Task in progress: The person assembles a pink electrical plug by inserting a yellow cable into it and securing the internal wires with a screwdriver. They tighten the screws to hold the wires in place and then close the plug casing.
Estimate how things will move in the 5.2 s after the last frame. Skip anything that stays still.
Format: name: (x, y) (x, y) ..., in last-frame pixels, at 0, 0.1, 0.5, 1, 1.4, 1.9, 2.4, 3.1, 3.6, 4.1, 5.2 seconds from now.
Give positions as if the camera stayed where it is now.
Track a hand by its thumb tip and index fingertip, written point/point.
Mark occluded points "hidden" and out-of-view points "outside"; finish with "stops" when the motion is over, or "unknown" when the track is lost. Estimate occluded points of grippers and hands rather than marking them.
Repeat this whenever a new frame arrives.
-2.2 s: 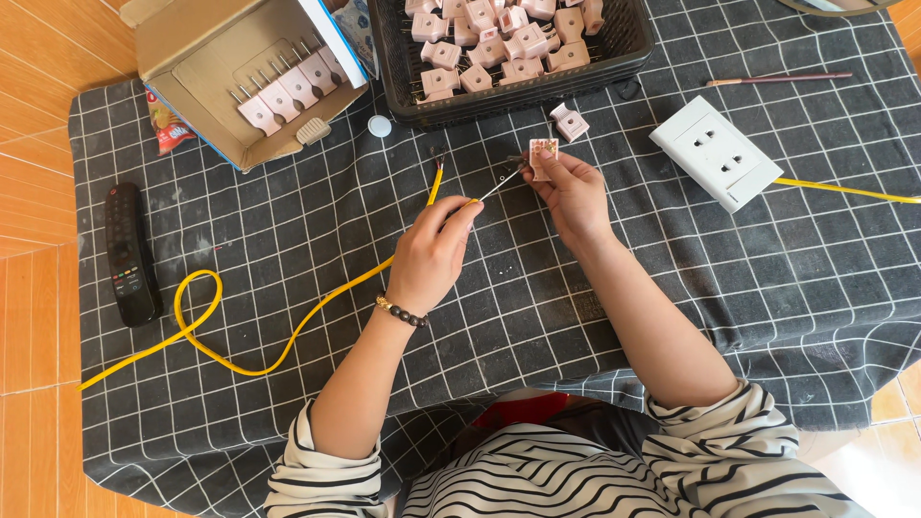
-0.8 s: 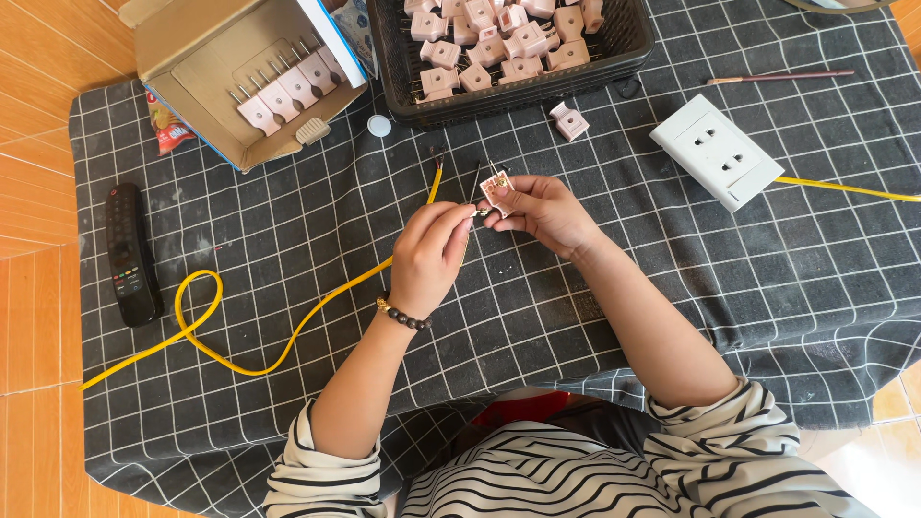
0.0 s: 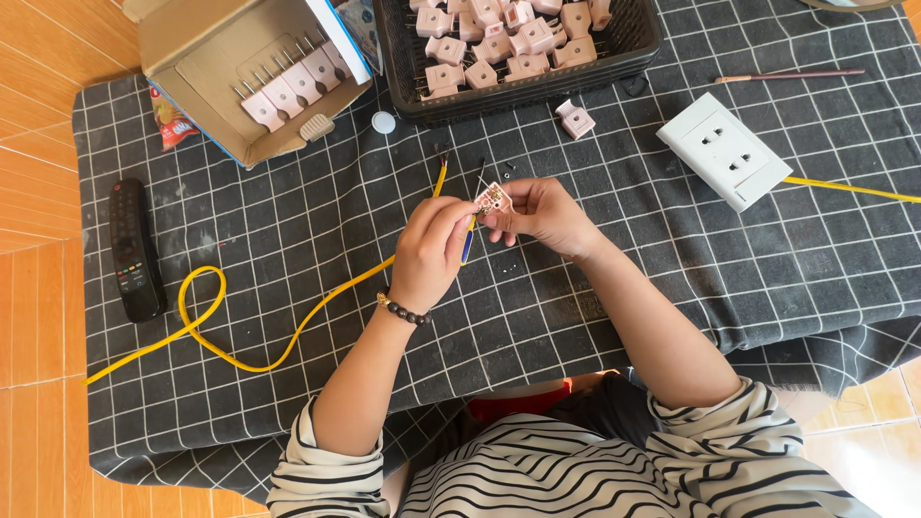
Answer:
pink plug body with metal prongs: (494, 200) (492, 203) (492, 208) (511, 177) (537, 159) (559, 149) (544, 153) (533, 158) stops
left hand: (465, 214)/(476, 207) (465, 214)/(478, 208) (464, 214)/(476, 209) (470, 223)/(467, 203) (470, 232)/(471, 207) (473, 222)/(462, 192) (465, 217)/(459, 200) (451, 209)/(457, 207) (447, 207)/(457, 206) (447, 209)/(458, 209) (458, 218)/(461, 200)
right hand: (483, 226)/(477, 206) (482, 230)/(476, 208) (479, 230)/(474, 209) (497, 187)/(499, 182) (525, 157)/(527, 159) (548, 141)/(547, 146) (536, 149)/(530, 147) (525, 163)/(521, 151) (524, 166)/(521, 155) stops

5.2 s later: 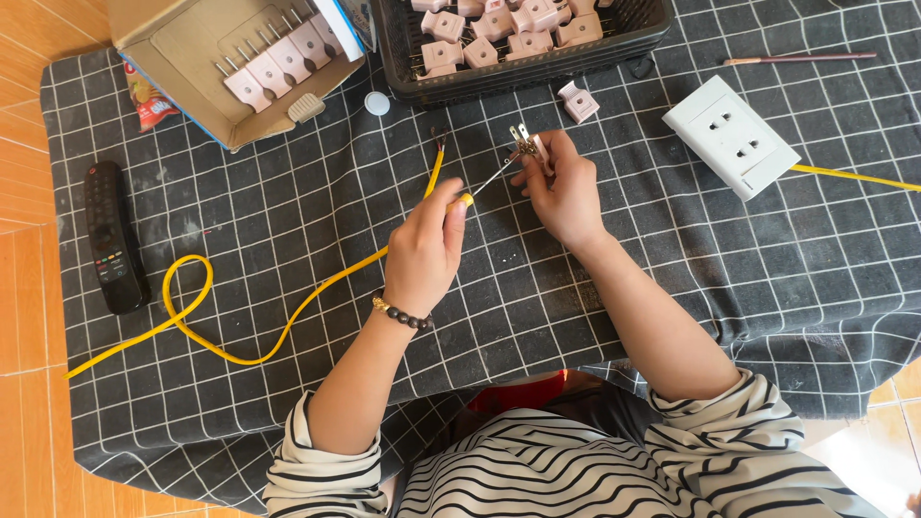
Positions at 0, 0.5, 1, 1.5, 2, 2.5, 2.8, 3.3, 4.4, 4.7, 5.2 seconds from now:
yellow and blue screwdriver: (466, 200) (468, 208) (445, 196) (472, 206) (480, 197) stops
pink plug body with metal prongs: (531, 148) (526, 152) (545, 136) (576, 114) (586, 105) (550, 140) (544, 142) (522, 150) (519, 172) stops
pink plug cover: (578, 104) (578, 104) (578, 104) (578, 104) (578, 104) (556, 126) (555, 127) (525, 163) (518, 223) (516, 229) (515, 242)
left hand: (457, 207)/(460, 188) (472, 213)/(472, 194) (450, 213)/(459, 194) (483, 238)/(481, 218) (492, 234)/(493, 224) (493, 238)/(494, 223) (493, 238)/(493, 223) (490, 230)/(494, 207) (516, 251)/(525, 229) (515, 260)/(524, 242) (515, 258)/(518, 237)
right hand: (528, 157)/(527, 146) (522, 160)/(521, 149) (544, 135)/(530, 131) (588, 113)/(560, 122) (587, 98)/(582, 85) (545, 139)/(555, 139) (541, 145)/(554, 151) (525, 146)/(519, 154) (522, 157)/(502, 178) stops

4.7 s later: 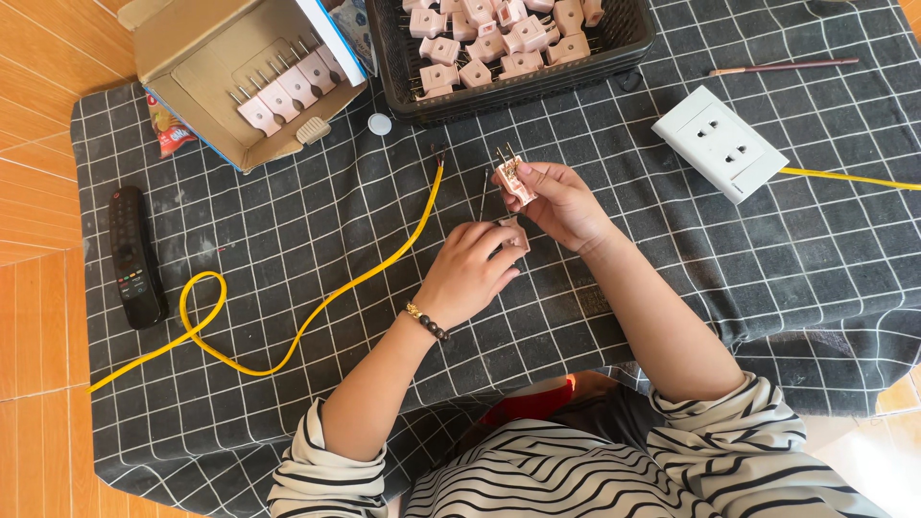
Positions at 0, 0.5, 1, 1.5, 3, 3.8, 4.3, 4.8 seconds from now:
pink plug body with metal prongs: (515, 180) (514, 180) (510, 189) (498, 209) (501, 189) (487, 200) (487, 197) (469, 214)
pink plug cover: (515, 236) (515, 249) (491, 232) (471, 210) (478, 204) (478, 202) (484, 199) (469, 214)
left hand: (516, 266)/(523, 249) (515, 265)/(518, 244) (477, 223)/(482, 212) (460, 212)/(459, 195) (486, 225)/(476, 198) (487, 222)/(483, 197) (486, 221)/(476, 194) (453, 204)/(457, 215)
right hand: (517, 162)/(500, 182) (515, 163)/(500, 182) (510, 171)/(488, 183) (493, 195)/(477, 206) (502, 176)/(488, 187) (496, 188)/(474, 195) (477, 211)/(467, 188) (490, 198)/(484, 165)

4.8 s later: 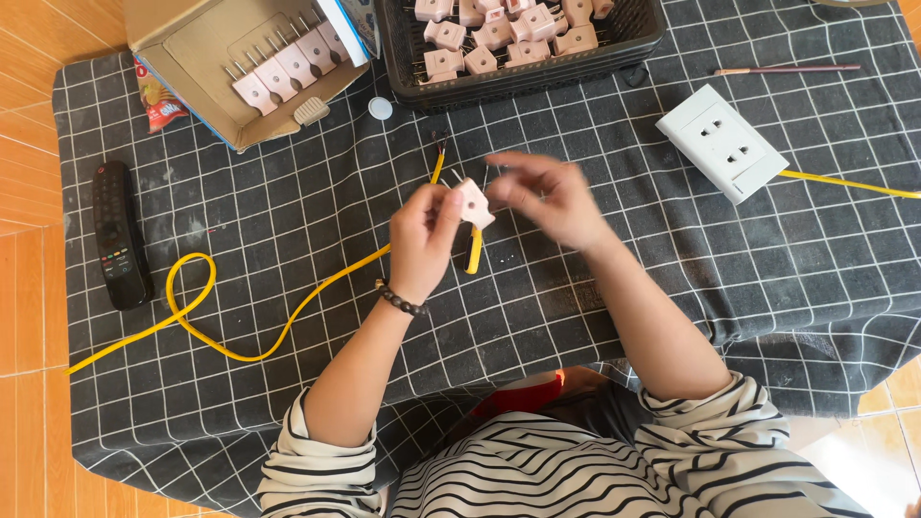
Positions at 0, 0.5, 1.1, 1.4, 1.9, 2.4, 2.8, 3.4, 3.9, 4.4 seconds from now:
left hand: (456, 193)/(459, 204) (463, 192)/(462, 203) (471, 198)/(466, 206) (470, 198)/(464, 204) (462, 194)/(460, 200) (467, 198)/(466, 203) (471, 200)/(468, 202) (467, 199)/(468, 204) (469, 203)/(470, 203) (472, 205)/(473, 205)
right hand: (494, 188)/(489, 155) (519, 163)/(513, 148) (509, 152)/(512, 148) (517, 151)/(520, 149) (482, 203)/(480, 198) (481, 197)/(483, 179) (479, 201)/(477, 168) (487, 190)/(485, 167) (515, 171)/(512, 160) (509, 166)/(513, 165)

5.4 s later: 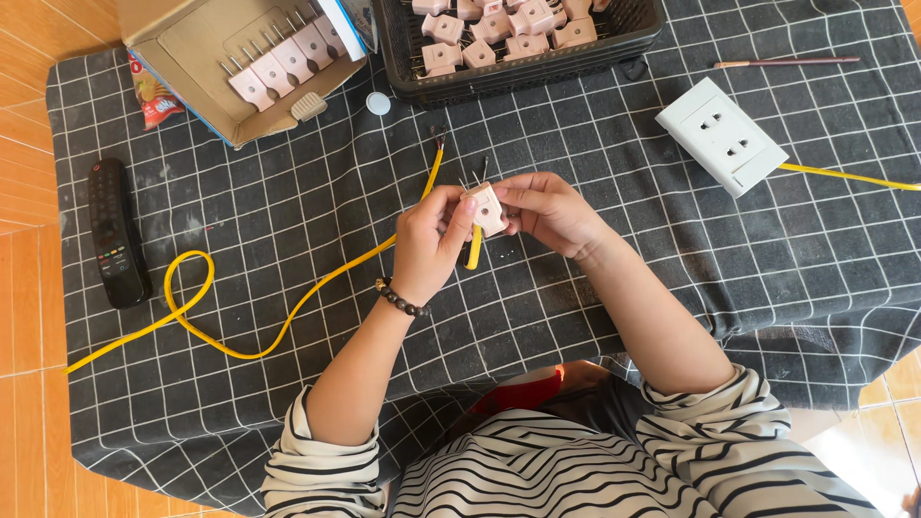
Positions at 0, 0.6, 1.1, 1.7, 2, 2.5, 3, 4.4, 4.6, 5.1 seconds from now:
yellow and blue screwdriver: (476, 235) (476, 235) (476, 235) (462, 201) (462, 196) (465, 199) (465, 198) (460, 191) stops
pink plug body with metal prongs: (485, 207) (478, 198) (496, 166) (533, 129) (540, 123) (532, 128) stops
pink plug cover: (485, 210) (478, 199) (496, 168) (531, 130) (540, 125) (530, 131) stops
left hand: (472, 199)/(471, 202) (467, 196)/(460, 193) (482, 218)/(456, 199) (450, 206)/(457, 190) (466, 208)/(458, 187) (467, 212)/(458, 195) (465, 209)/(456, 197) (447, 199)/(452, 180) (454, 198)/(458, 181) (453, 200)/(453, 170)
right hand: (495, 189)/(482, 195) (476, 215)/(469, 196) (493, 181)/(491, 168) (520, 145)/(524, 134) (526, 139)/(532, 130) (516, 144)/(528, 131) (514, 146)/(528, 136) (521, 151)/(541, 138) stops

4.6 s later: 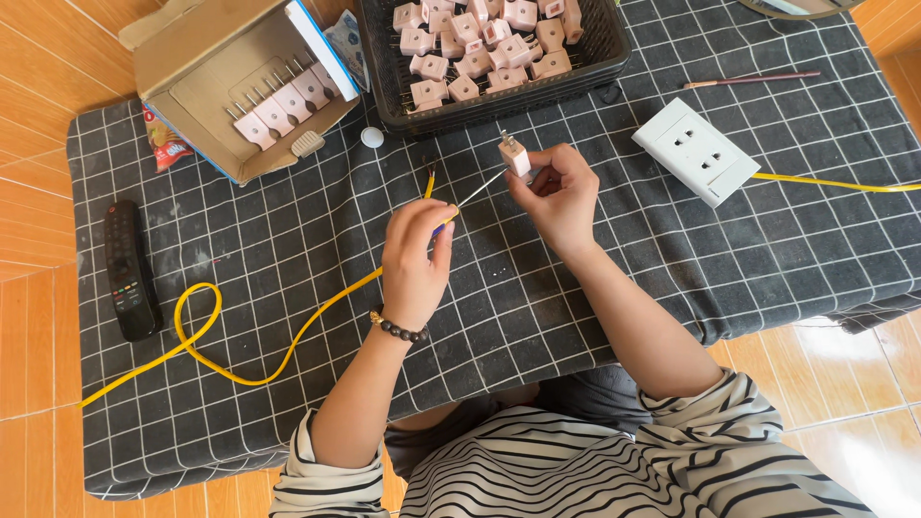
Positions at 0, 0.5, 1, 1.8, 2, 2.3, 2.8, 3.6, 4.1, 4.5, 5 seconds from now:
left hand: (447, 220)/(449, 205) (446, 223)/(445, 195) (436, 222)/(435, 195) (443, 223)/(446, 197) (446, 224)/(444, 193) (440, 222)/(438, 195) (449, 223)/(455, 203) (445, 224)/(453, 203) (440, 214)/(458, 210) (446, 218)/(460, 208) (460, 229)/(468, 207)

